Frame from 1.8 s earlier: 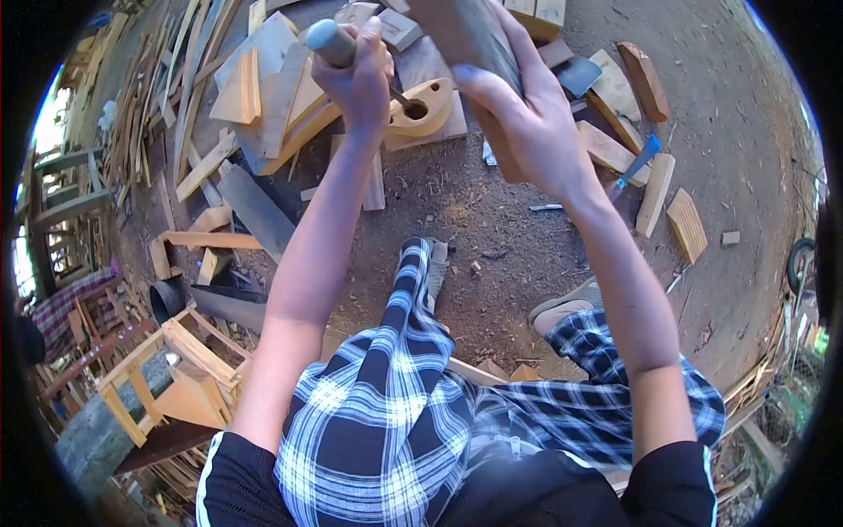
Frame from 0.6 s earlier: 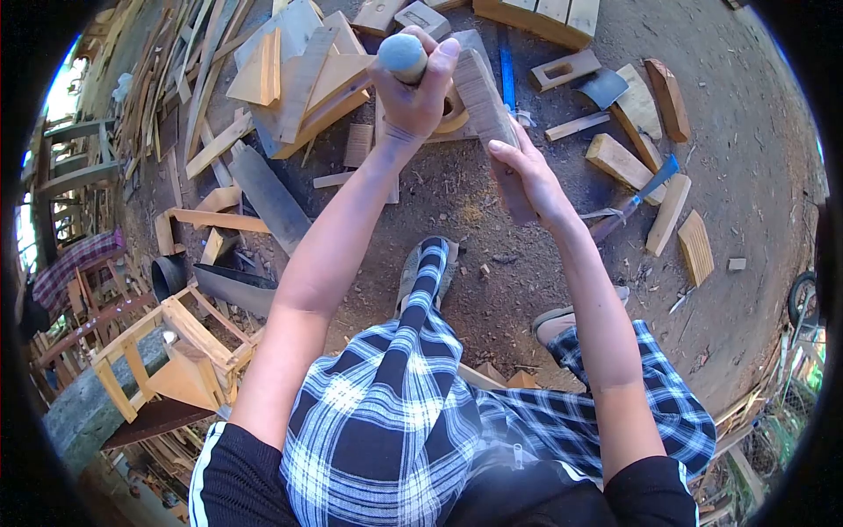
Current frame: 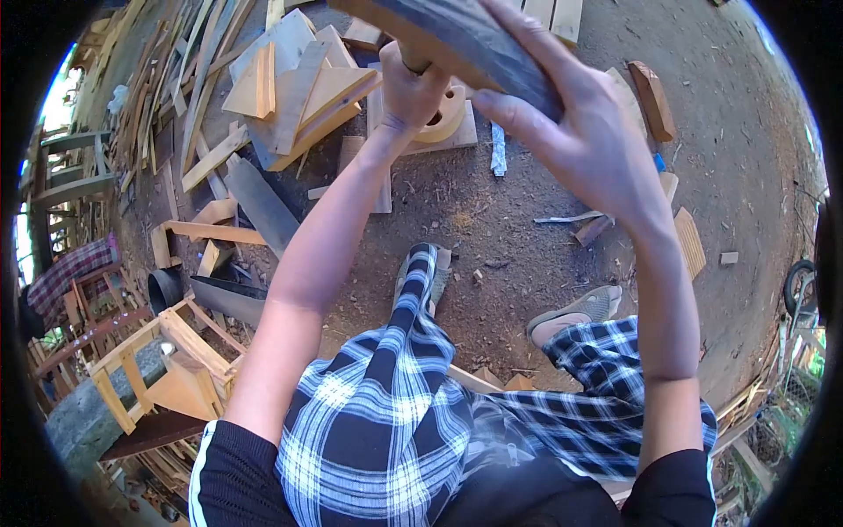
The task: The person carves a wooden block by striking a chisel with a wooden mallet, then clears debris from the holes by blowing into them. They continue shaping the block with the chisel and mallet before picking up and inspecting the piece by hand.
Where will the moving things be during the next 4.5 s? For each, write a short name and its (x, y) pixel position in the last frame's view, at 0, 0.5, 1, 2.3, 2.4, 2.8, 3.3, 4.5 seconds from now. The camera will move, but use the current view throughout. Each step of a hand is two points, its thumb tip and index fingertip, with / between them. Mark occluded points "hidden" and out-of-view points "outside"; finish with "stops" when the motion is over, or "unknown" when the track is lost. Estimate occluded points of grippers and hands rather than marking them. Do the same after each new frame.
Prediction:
chisel with metal-capped wooden handle: (415, 59) (350, 58) (350, 48) (376, 54) (350, 59) (339, 70) (373, 77) (354, 47)
dark wooden bar mallet: (454, 42) (473, 106) (497, 124) (472, 108) (465, 123) (476, 138) (478, 80) (485, 129)
left hand: (455, 41)/(447, 56) (389, 40)/(385, 61) (381, 21)/(373, 47) (419, 32)/(410, 53) (389, 28)/(380, 56) (373, 33)/(368, 62) (397, 50)/(395, 67) (387, 19)/(380, 50)
right hand: (502, 114)/(505, 4) (481, 144)/(500, 91) (494, 142)/(504, 110) (478, 144)/(500, 90) (473, 161)/(492, 110) (477, 164)/(494, 118) (474, 133)/(507, 59) (484, 151)/(499, 114)

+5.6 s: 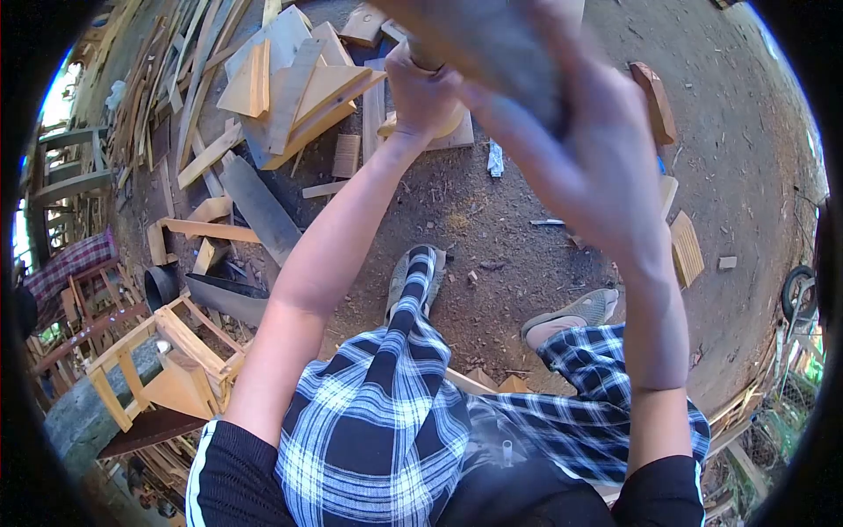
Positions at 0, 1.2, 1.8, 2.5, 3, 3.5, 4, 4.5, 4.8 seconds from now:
chisel with metal-capped wooden handle: (424, 57) (368, 27) (468, 121) (480, 89) (320, 51) (367, 36) (403, 23) (411, 28) (369, 27)
dark wooden bar mallet: (487, 46) hidden (503, 96) (581, 79) (482, 127) (499, 128) (508, 42) (460, 16) (458, 112)
left hand: (472, 49)/(459, 50) (404, 7)/(400, 32) (494, 90)/(475, 104) (507, 91)/(489, 79) (362, 18)/(355, 45) (397, 33)/(382, 35) (428, 18)/(403, 8) (455, 22)/(421, 5) (407, 13)/(401, 14)

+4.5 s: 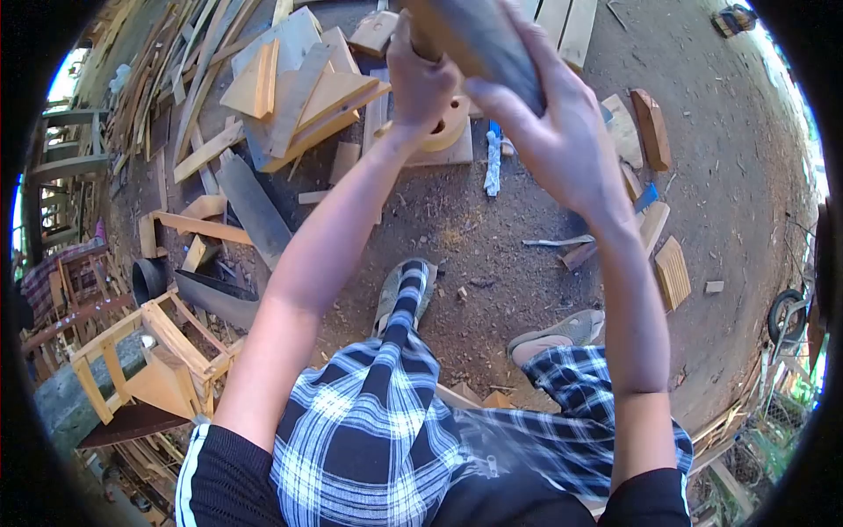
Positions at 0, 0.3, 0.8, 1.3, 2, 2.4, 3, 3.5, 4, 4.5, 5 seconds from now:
chisel with metal-capped wooden handle: (425, 43) (384, 38) (359, 40) (395, 41) (374, 40) (436, 46) (343, 33) (423, 108) (433, 124) (399, 42) (383, 58)
dark wooden bar mallet: (481, 40) (462, 130) (492, 132) (544, 74) (473, 103) (457, 140) (477, 141) (506, 163) (502, 156) (518, 159) (520, 155)
curved wooden block with three holes: (444, 125) (444, 125) (444, 125) (444, 125) (444, 125) (413, 143) (399, 125) (432, 125) (447, 129) stops
left hand: (470, 42)/(438, 21) (423, 28)/(416, 28) (394, 18)/(396, 41) (399, 13)/(366, 19) (413, 31)/(411, 37) (486, 80)/(463, 88) (384, 1)/(379, 17) (431, 129)/(423, 96) (443, 136)/(433, 106) (442, 25)/(427, 37) (425, 31)/(419, 50)
right hand: (483, 95)/(517, 6) (469, 174)/(493, 126) (484, 155)/(504, 124) (521, 62)/(531, 2) (477, 145)/(504, 93) (456, 170)/(478, 115) (468, 170)/(496, 133) (496, 190)/(519, 161) (490, 186)/(517, 154) (506, 189)/(535, 156) (506, 187)/(537, 152)

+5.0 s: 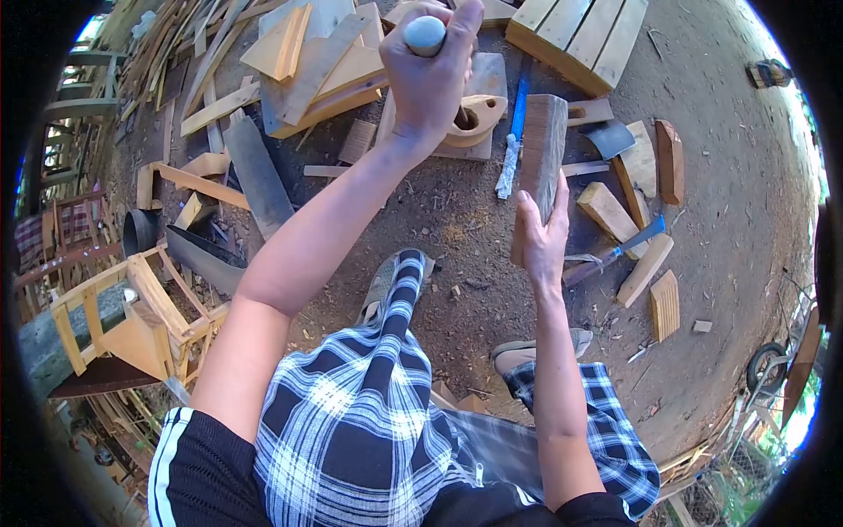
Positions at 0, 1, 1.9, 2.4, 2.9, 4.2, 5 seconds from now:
chisel with metal-capped wooden handle: (425, 38) (540, 79) (469, 28) (504, 29) (498, 35) (455, 44) (417, 21)
dark wooden bar mallet: (541, 163) (634, 128) (531, 149) (639, 88) (594, 100) (503, 133) (570, 90)
left hand: (475, 19)/(464, 37) (563, 83)/(548, 78) (514, 23)/(502, 33) (539, 31)/(523, 34) (538, 36)/(523, 50) (496, 31)/(481, 50) (458, 15)/(451, 30)
right hand: (523, 193)/(559, 164) (580, 188)/(622, 136) (520, 177)/(539, 149) (624, 86)/(645, 32) (573, 117)/(604, 65) (495, 176)/(526, 139) (552, 147)/(602, 87)

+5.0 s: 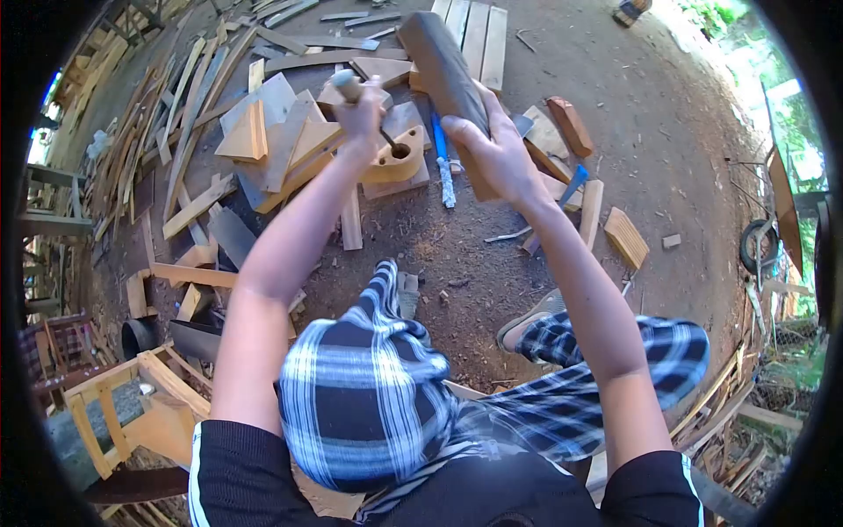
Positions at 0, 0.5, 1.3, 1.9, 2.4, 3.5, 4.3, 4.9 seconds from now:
chisel with metal-capped wooden handle: (352, 90) (316, 69) (357, 134) (349, 175) (371, 186) (312, 110) (359, 104) (376, 122)
dark wooden bar mallet: (450, 92) (445, 100) (482, 128) (488, 156) (488, 156) (488, 156) (492, 172) (454, 27)
curved wooden block with three holes: (396, 157) (396, 157) (396, 157) (382, 146) (413, 192) (392, 165) stops
left hand: (375, 78)/(374, 89) (347, 42)/(350, 76) (379, 156)/(366, 138) (375, 168)/(360, 156) (389, 183)/(373, 183) (347, 100)/(350, 104) (378, 76)/(375, 100) (393, 89)/(386, 93)
right hand: (451, 123)/(471, 84) (461, 140)/(480, 97) (501, 153)/(504, 126) (395, 156)/(388, 112) (427, 159)/(449, 161) (451, 162)/(449, 123) (516, 206)/(512, 174) (449, 106)/(466, 41)

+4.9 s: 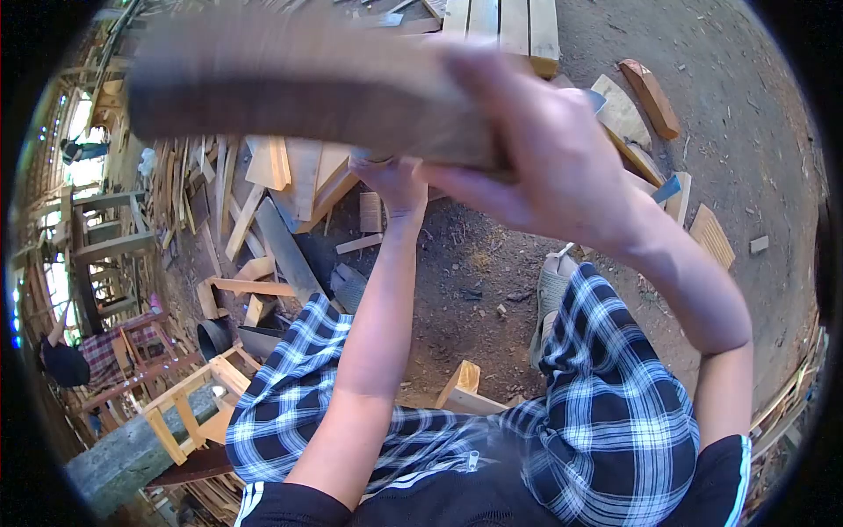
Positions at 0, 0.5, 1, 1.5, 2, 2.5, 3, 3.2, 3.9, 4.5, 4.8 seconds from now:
chisel with metal-capped wooden handle: (377, 158) (374, 157) (328, 160) (352, 131) (359, 154) (347, 167) (391, 104) (391, 109) (471, 120) (399, 138) (315, 166)
dark wooden bar mallet: (329, 95) (357, 113) (476, 157) (474, 156) (340, 129) (466, 127) (469, 152) (475, 149) (566, 58) (472, 122) (468, 167)
left hand: (389, 110)/(385, 113) (417, 120)/(392, 109) (344, 118)/(348, 140) (381, 94)/(380, 121) (392, 126)/(373, 117) (361, 119)/(371, 142) (438, 93)/(423, 116) (439, 88)/(425, 114) (478, 101)/(462, 117) (414, 101)/(414, 129) (337, 125)/(340, 147)
right hand: (437, 168)/(427, 56) (438, 154)/(407, 80) (510, 193)/(508, 148) (508, 193)/(504, 146) (428, 159)/(368, 81) (493, 172)/(496, 117) (504, 190)/(499, 142) (504, 191)/(502, 146) (562, 163)/(587, 101) (510, 180)/(527, 131) (509, 204)/(512, 161)

